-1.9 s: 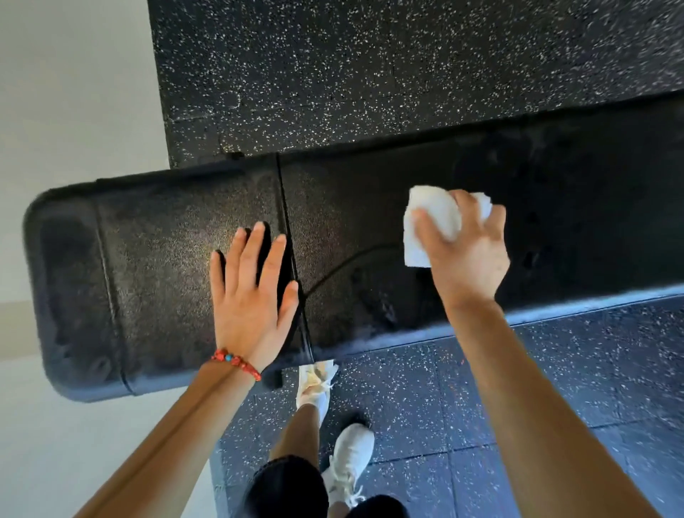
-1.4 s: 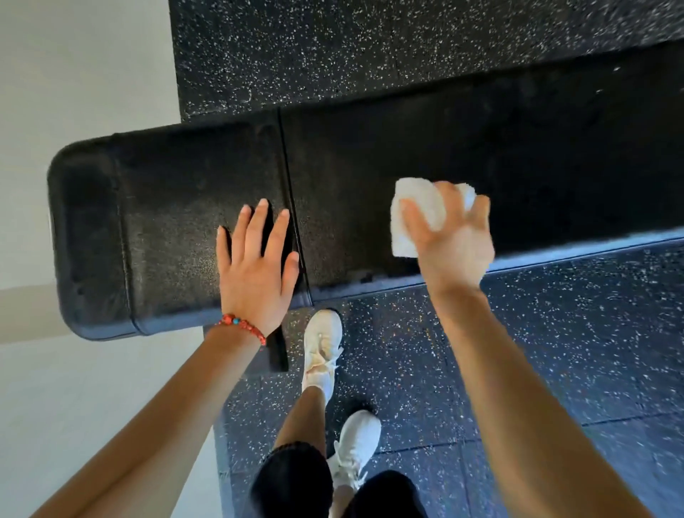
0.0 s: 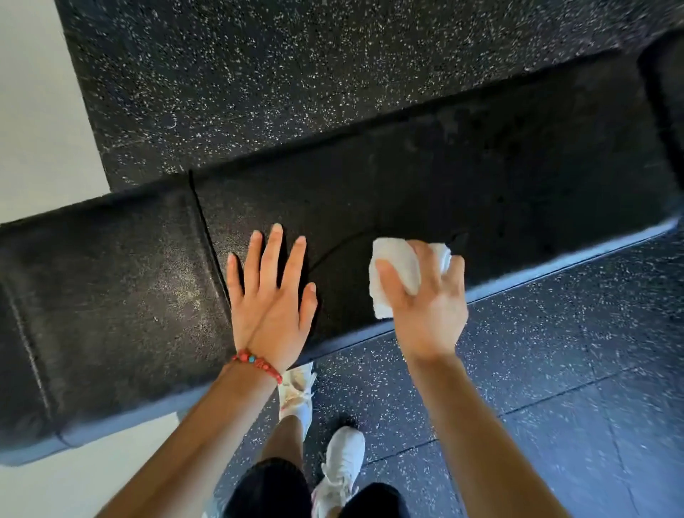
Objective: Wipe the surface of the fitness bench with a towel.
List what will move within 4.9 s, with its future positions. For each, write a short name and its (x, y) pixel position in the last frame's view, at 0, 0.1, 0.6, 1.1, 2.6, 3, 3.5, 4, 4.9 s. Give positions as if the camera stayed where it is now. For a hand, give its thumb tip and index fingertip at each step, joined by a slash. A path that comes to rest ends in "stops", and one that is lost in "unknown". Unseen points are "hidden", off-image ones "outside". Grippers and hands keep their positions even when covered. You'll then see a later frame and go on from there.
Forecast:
white folded towel: (403, 271) (400, 255) (393, 199) (453, 177) (536, 90) (587, 102) (575, 143) (494, 229) (627, 225)
left hand: (307, 281)/(294, 240) (310, 275)/(297, 237) (339, 210)/(322, 171) (355, 194)/(335, 161) (441, 168)/(428, 130) (443, 166)/(430, 127) (447, 165)/(430, 131) (382, 245)/(378, 206) (509, 216)/(510, 180)
right hand: (380, 260)/(405, 246) (378, 239)/(405, 228) (373, 182)/(398, 173) (437, 164)/(457, 152) (526, 72)/(540, 66) (575, 85)/(592, 81) (564, 125)/(579, 118) (483, 213)/(499, 206) (635, 204)/(644, 208)

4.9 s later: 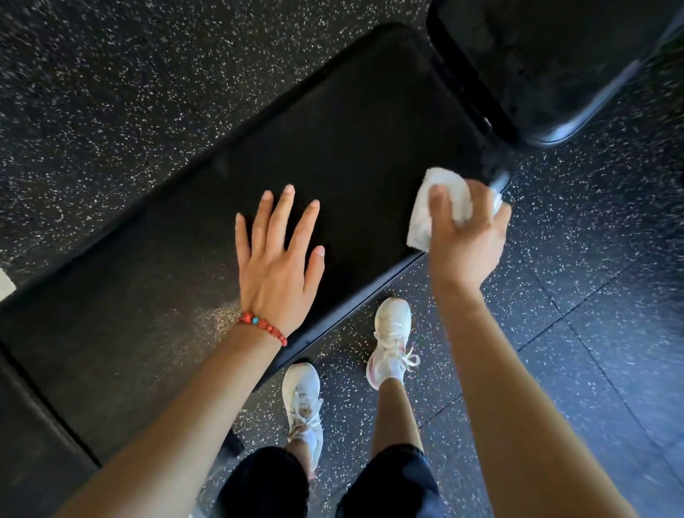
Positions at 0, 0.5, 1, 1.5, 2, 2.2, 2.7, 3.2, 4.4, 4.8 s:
white folded towel: (447, 207) (455, 194) (419, 75) (493, 118) (555, 29) (548, 27) (539, 15) (493, 16) outside outside
left hand: (317, 244)/(311, 205) (357, 192)/(350, 155) (356, 191)/(348, 151) (361, 180)/(344, 151) (422, 75)/(407, 45) (422, 84)/(406, 54) (424, 81)/(404, 50) (427, 84)/(398, 57) (521, 43)/(492, 15) (529, 32)/(493, 11)
right hand: (440, 187)/(462, 182) (441, 175)/(461, 165) (402, 61)/(416, 45) (479, 106)/(483, 89) (539, 27)/outside (516, 21)/(556, 3) (515, 22)/outside (471, 36)/outside outside outside

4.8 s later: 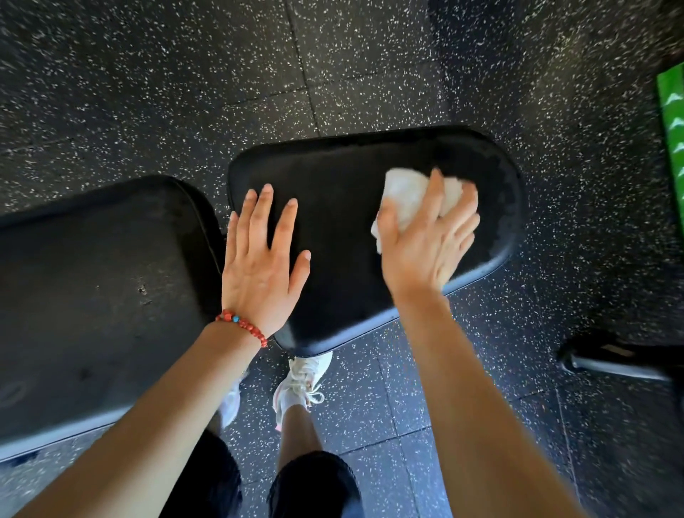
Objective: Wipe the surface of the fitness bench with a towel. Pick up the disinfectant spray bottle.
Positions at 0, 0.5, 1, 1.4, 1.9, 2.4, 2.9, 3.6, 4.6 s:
white folded towel: (413, 203) (433, 237) (493, 244) (474, 270) (441, 303) (653, 477) outside outside hidden
left hand: (302, 245)/(286, 203) (354, 231)/(343, 184) (352, 233)/(343, 185) (352, 236)/(343, 191) (346, 262)/(349, 211) (446, 351)/(473, 262) outside unknown
right hand: (387, 195)/(433, 173) (408, 226)/(452, 209) (475, 231)/(515, 224) (461, 256)/(496, 248) (469, 287)/(474, 281) outside outside unknown

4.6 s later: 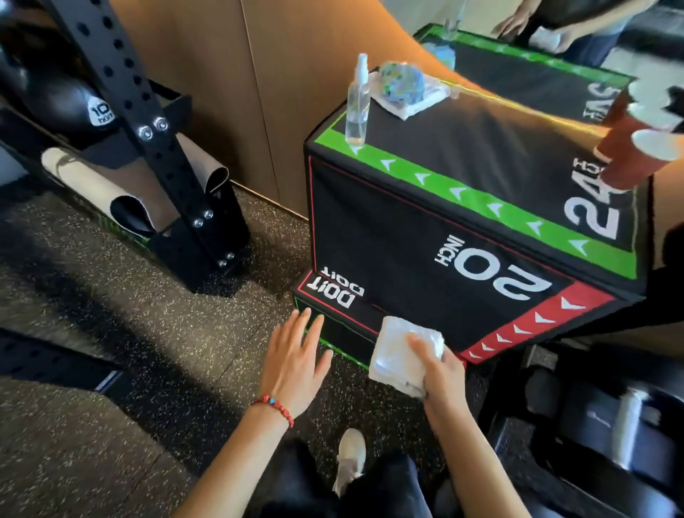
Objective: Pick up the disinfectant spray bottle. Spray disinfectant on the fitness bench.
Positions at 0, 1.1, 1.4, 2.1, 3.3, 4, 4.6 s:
white folded towel: (405, 356) (396, 174) (397, 167) (373, 191) outside outside outside
clear spray bottle: (358, 104) (358, 104) (358, 117) (305, 214) outside outside outside
left hand: (325, 351)/(315, 319) (362, 110)/(354, 90) (366, 97)/(358, 93) (301, 169)/(305, 195) outside outside outside
right hand: (409, 334)/(409, 336) (405, 161)/(399, 163) (406, 154)/(400, 156) (371, 174)/(366, 178) outside outside outside

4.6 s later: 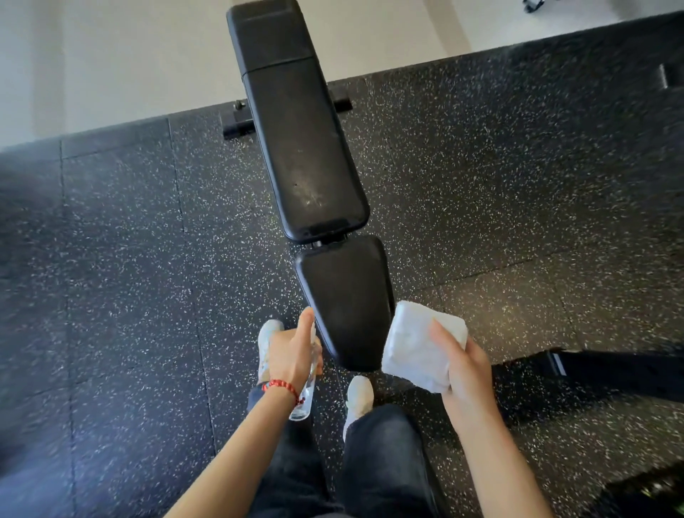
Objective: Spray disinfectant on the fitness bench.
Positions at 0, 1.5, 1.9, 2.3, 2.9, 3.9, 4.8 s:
white folded towel: (422, 346) (300, 79) (268, 18) outside outside outside outside
clear spray bottle: (308, 372) (213, 82) (190, 23) outside outside outside outside
left hand: (310, 305)/(313, 348) (219, 35)/(228, 68) outside/(205, 12) outside outside outside outside
right hand: (428, 324)/(427, 321) (307, 62)/(309, 65) (275, 2)/(279, 8) outside outside outside outside

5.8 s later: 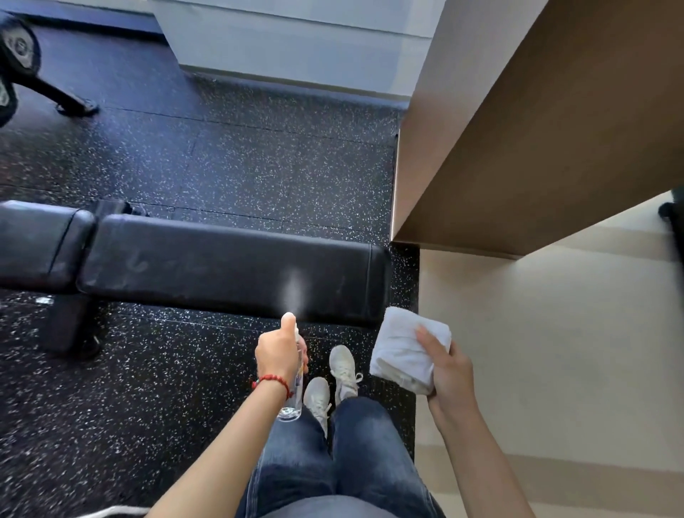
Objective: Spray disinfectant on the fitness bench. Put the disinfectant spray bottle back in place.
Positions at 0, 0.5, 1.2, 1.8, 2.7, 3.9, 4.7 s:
white folded towel: (408, 350) (364, 268) (123, 230) outside outside outside hidden
clear spray bottle: (295, 374) (255, 331) (7, 293) outside outside outside hidden
left hand: (290, 316)/(307, 351) (241, 277)/(261, 302) outside/(26, 271) outside outside outside unknown
right hand: (412, 330)/(414, 329) (363, 251)/(364, 248) (121, 214)/(125, 212) outside outside outside unknown

